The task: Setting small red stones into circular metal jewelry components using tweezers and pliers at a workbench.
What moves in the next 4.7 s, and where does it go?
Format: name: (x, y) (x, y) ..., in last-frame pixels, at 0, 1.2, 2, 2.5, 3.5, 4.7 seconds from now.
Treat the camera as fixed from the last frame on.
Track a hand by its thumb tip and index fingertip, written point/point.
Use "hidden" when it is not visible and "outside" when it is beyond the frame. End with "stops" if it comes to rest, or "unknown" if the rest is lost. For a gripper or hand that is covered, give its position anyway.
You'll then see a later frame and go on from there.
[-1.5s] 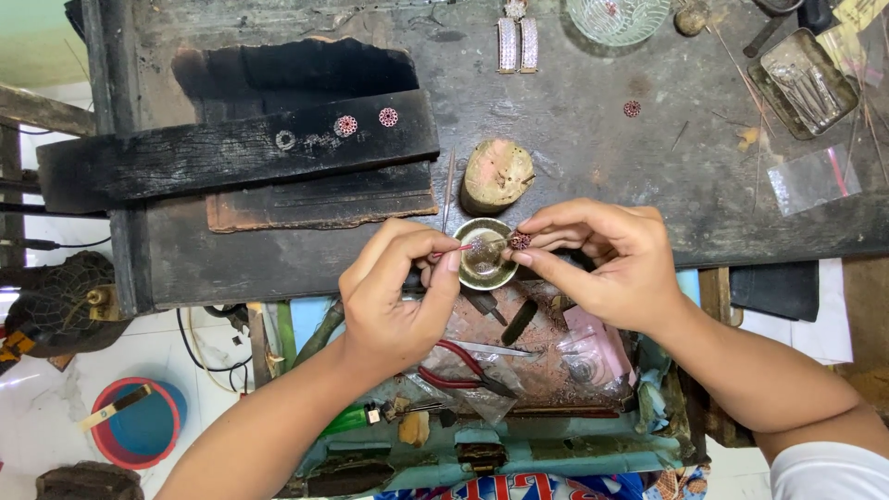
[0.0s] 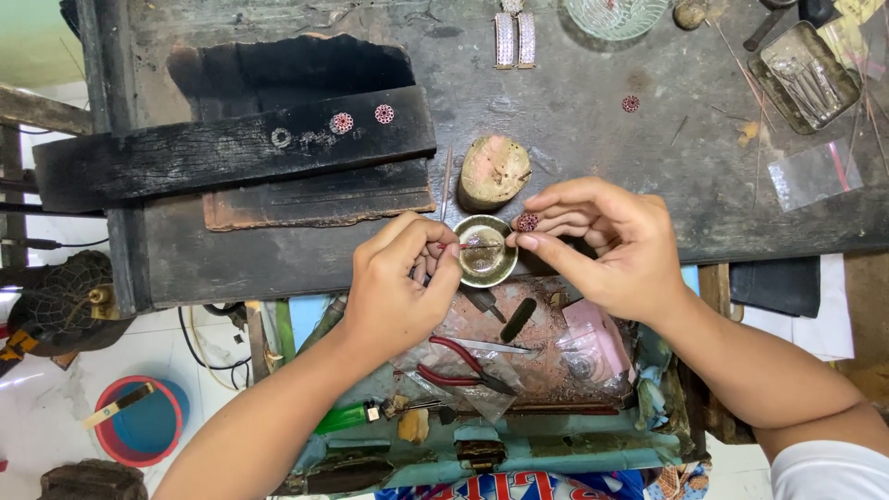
round jewelry piece with red stones: (525, 222) (515, 240) (514, 239) (530, 216) (523, 227) (515, 240)
right hand: (523, 244)/(533, 203) (515, 260)/(521, 227) (519, 256)/(520, 225) (533, 231)/(533, 201) (524, 246)/(529, 215) (517, 258)/(519, 226)

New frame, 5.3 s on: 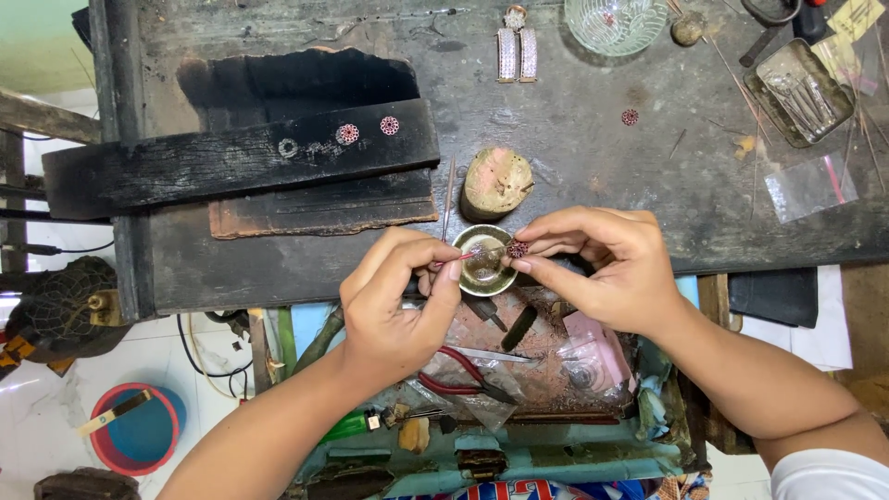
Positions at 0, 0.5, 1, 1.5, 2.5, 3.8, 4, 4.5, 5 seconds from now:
round jewelry piece with red stones: (517, 250) (516, 249) (517, 246) (523, 232) (521, 246) (520, 244) (523, 235) stops
left hand: (453, 256)/(458, 252) (453, 255)/(460, 255) (453, 256)/(462, 257) (446, 247)/(446, 253) (455, 259)/(458, 257) (435, 252)/(441, 258) (443, 250)/(446, 254) (445, 251)/(450, 256) (449, 254)/(454, 259)
right hand: (518, 262)/(520, 234) (520, 262)/(522, 236) (522, 260)/(522, 234) (528, 246)/(530, 217) (523, 261)/(528, 233) (524, 257)/(527, 231) (533, 247)/(530, 221) (529, 248)/(532, 217) (529, 244)/(529, 214)

